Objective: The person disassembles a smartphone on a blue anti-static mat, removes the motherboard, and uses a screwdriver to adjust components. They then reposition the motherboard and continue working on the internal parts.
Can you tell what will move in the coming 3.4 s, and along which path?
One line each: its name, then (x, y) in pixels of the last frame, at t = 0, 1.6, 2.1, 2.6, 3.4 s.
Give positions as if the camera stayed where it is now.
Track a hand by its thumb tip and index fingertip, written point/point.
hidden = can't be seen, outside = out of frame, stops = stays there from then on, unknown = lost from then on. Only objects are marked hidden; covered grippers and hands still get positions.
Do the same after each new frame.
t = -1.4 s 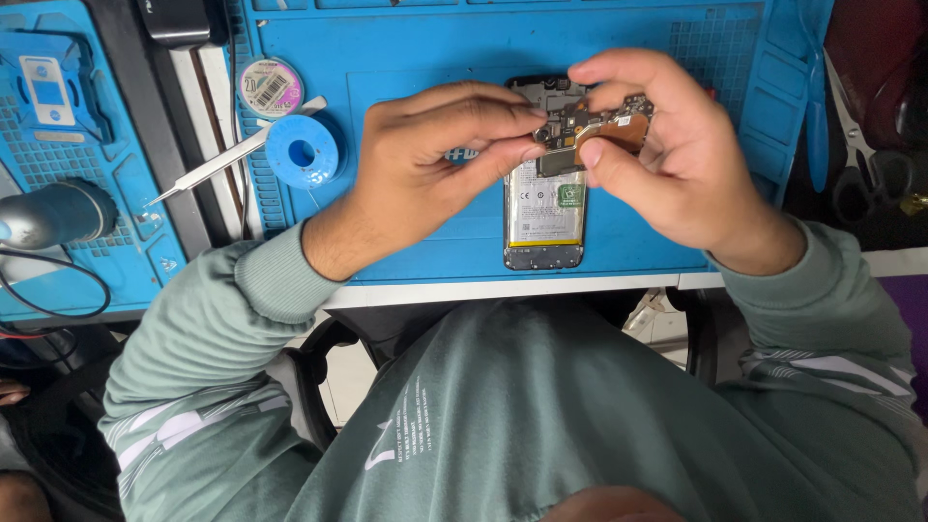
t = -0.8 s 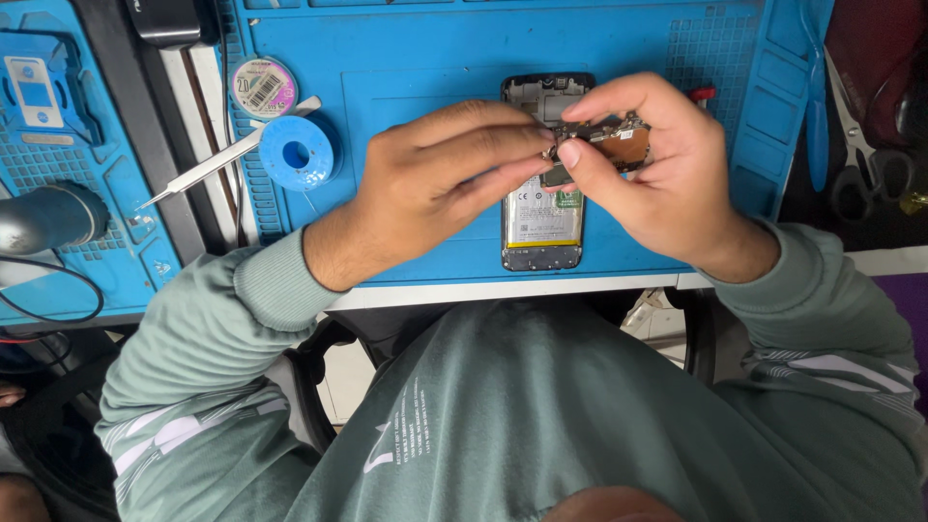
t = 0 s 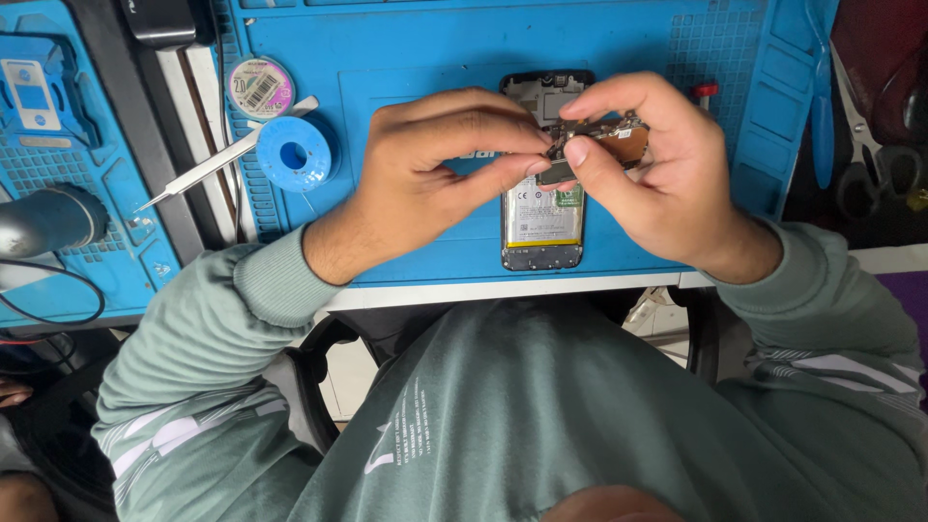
phone motherboard with copper foil: (594, 146) (592, 130) (597, 119) (596, 105) (585, 111)
right hand: (578, 148)/(577, 122) (570, 130)/(572, 108) (574, 113)/(576, 91) (573, 102)/(576, 79) (568, 130)/(581, 82)

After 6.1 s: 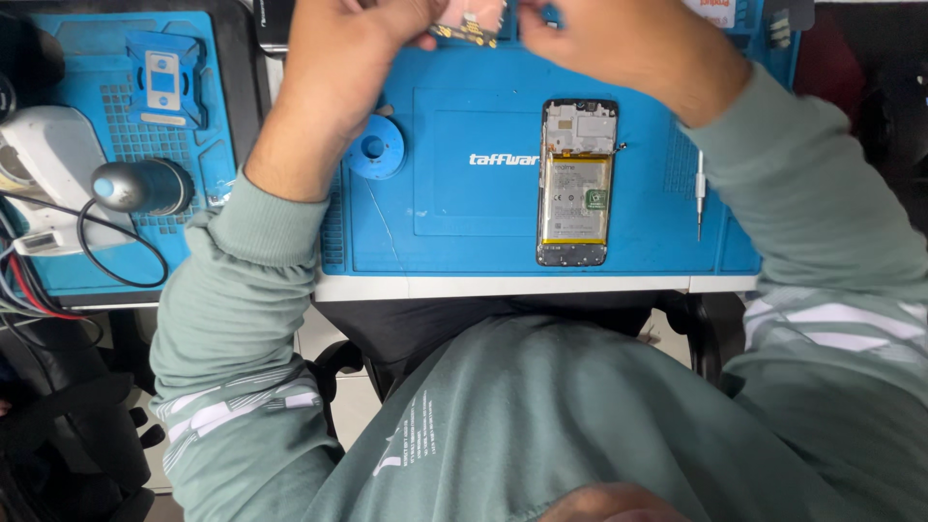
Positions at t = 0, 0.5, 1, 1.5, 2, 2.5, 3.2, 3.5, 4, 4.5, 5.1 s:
phone motherboard with copper foil: (468, 19) (549, 129) (554, 121) (561, 115) (557, 117) (560, 119) (560, 115) (559, 117) (557, 118) (566, 95) (573, 281)
tiny black camera module: hidden (606, 75) hidden hidden hidden hidden (575, 92) (574, 94) hidden hidden hidden
left hand: outside/(440, 1) (538, 139)/(550, 85) (545, 139)/(549, 79) (546, 133)/(543, 76) (550, 139)/(552, 83) (551, 143)/(553, 94) (548, 136)/(551, 82) (547, 142)/(552, 89) (546, 138)/(550, 92) (552, 114)/(561, 60) (521, 126)/(539, 82)

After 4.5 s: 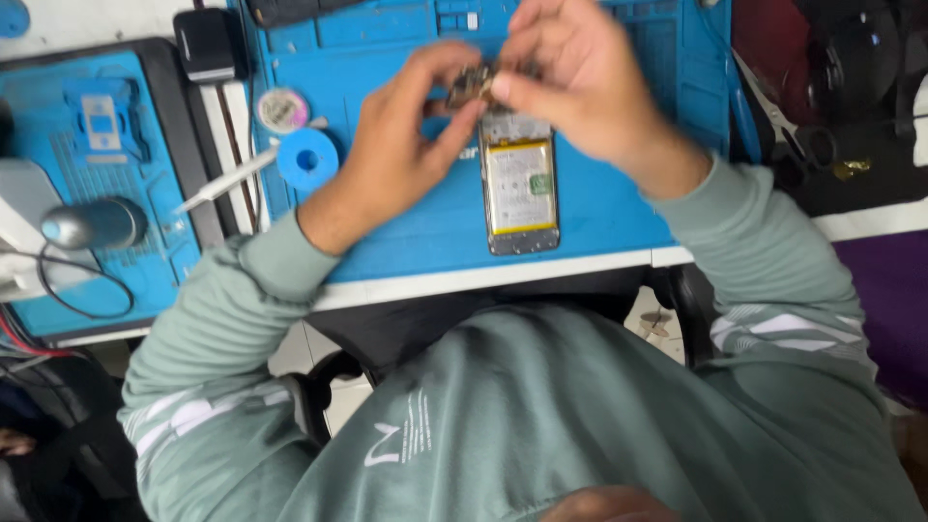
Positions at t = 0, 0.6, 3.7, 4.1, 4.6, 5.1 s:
phone motherboard with copper foil: (489, 84) (533, 268) hidden (362, 84) (373, 85) (354, 87)
tiny black camera module: hidden hidden hidden (533, 126) (540, 124) (545, 110)
left hand: (478, 105)/(471, 51) (465, 120)/(476, 74) (383, 85)/(378, 85) (365, 90)/(373, 83) (365, 94)/(366, 87) (363, 95)/(364, 88)
right hand: (505, 80)/(516, 40) (552, 267)/(551, 225) (571, 104)/(564, 93) (544, 136)/(527, 119) (550, 128)/(540, 117) (552, 117)/(542, 102)

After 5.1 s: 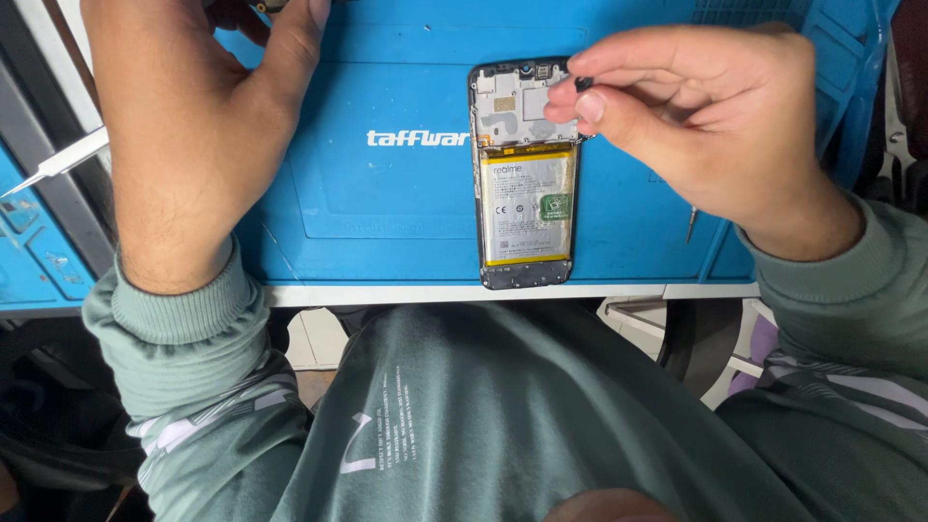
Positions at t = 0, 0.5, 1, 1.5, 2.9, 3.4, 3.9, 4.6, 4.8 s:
phone motherboard with copper foil: (276, 4) hidden hidden hidden (535, 60) (536, 66) (536, 71) (527, 94) (527, 96)
tiny black camera module: (584, 84) (541, 70) (529, 66) (534, 68) hidden hidden hidden hidden hidden
left hand: (292, 17)/(291, 8) (280, 34)/(283, 29) (225, 42)/(230, 55) (208, 46)/(215, 63) (494, 89)/(479, 54) (412, 32)/(421, 31) (407, 32)/(424, 31) (430, 66)/(463, 37) (436, 93)/(481, 49)
right hand: (592, 98)/(582, 69) (578, 68)/(571, 67) (560, 69)/(551, 67) (582, 72)/(559, 67) unknown

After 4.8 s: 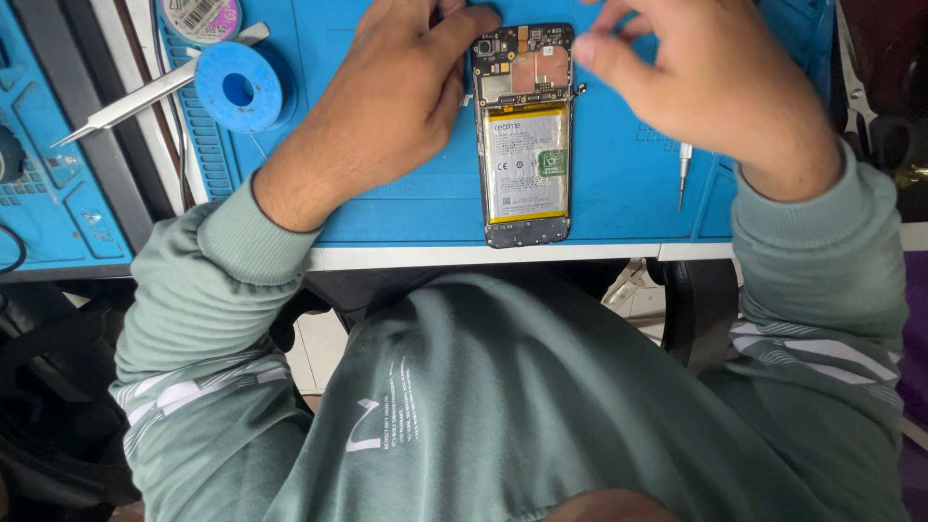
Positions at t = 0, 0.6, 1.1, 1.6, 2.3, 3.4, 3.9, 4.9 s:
phone motherboard with copper foil: (523, 64) (523, 64) (553, 29) (555, 47) (552, 50) (564, 56) (553, 51) (548, 51)
opened smartphone with exposed battery: (525, 135) (527, 145) (539, 105) (539, 120) (537, 120) (545, 126) (539, 121) (533, 122)
left hand: (442, 72)/(482, 30) (460, 85)/(492, 33) (484, 80)/outside (496, 76)/(513, 1) (494, 79)/(514, 31) (502, 76)/(522, 16) (508, 77)/(519, 11) (507, 74)/(517, 4)
right hand: (576, 70)/(589, 23) (524, 263)/(508, 163) (557, 159)/(598, 50) (636, 38)/(609, 21) (650, 27)/(631, 12) (641, 38)/outside (631, 41)/outside (610, 102)/outside

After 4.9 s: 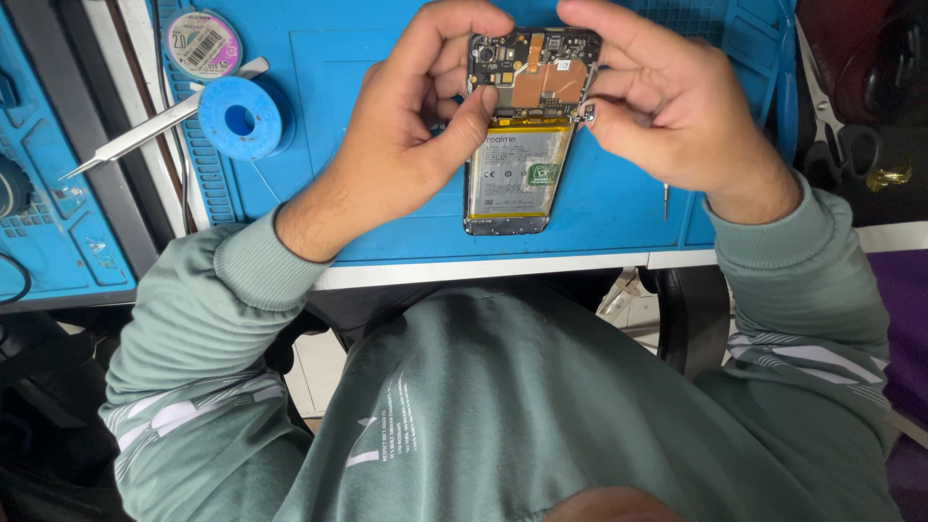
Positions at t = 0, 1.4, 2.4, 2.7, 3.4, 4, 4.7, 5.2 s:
phone motherboard with copper foil: (532, 74) (529, 75) (532, 77) (531, 80) (538, 89) (533, 73) (534, 51) hidden
left hand: (494, 97)/(500, 33) (487, 104)/(487, 34) (490, 109)/(490, 39) (489, 110)/(488, 42) (495, 119)/(493, 54) (486, 109)/(481, 42) (533, 75)/(540, 30) (553, 66)/(552, 24)
right hand: (593, 119)/(575, 10) (598, 104)/(601, 59) (591, 95)/(608, 58) (609, 95)/(621, 21) (608, 84)/(607, 35) (621, 90)/(636, 68) (543, 71)/(546, 43) (177, 179)/(164, 151)

